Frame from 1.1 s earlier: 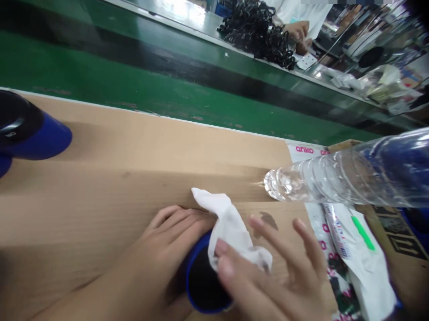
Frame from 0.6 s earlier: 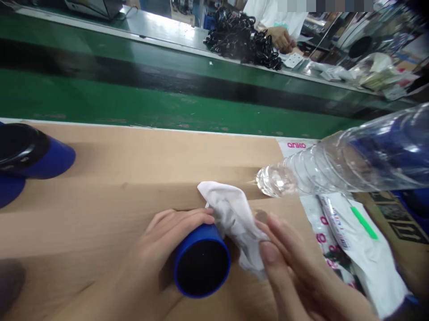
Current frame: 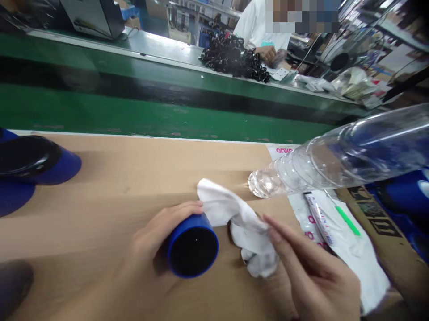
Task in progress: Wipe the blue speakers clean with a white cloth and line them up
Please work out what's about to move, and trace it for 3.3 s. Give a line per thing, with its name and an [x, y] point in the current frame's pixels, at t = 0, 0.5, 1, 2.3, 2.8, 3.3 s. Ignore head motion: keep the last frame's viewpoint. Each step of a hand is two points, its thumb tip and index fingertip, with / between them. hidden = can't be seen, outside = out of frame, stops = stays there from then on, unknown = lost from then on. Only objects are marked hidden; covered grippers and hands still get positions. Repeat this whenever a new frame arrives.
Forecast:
blue cylindrical speaker: [192, 245] [191, 251] [195, 254] [200, 280] [200, 279] [201, 285]
white cloth: [240, 221] [237, 208] stops
left hand: [190, 258]/[201, 217] [199, 269]/[204, 215] [203, 280]/[206, 215] [185, 268]/[207, 232] unknown
right hand: [255, 243]/[254, 209] [202, 277]/[227, 216] [219, 269]/[215, 215] [204, 312]/[203, 228] [208, 315]/[208, 230] outside/[207, 229]

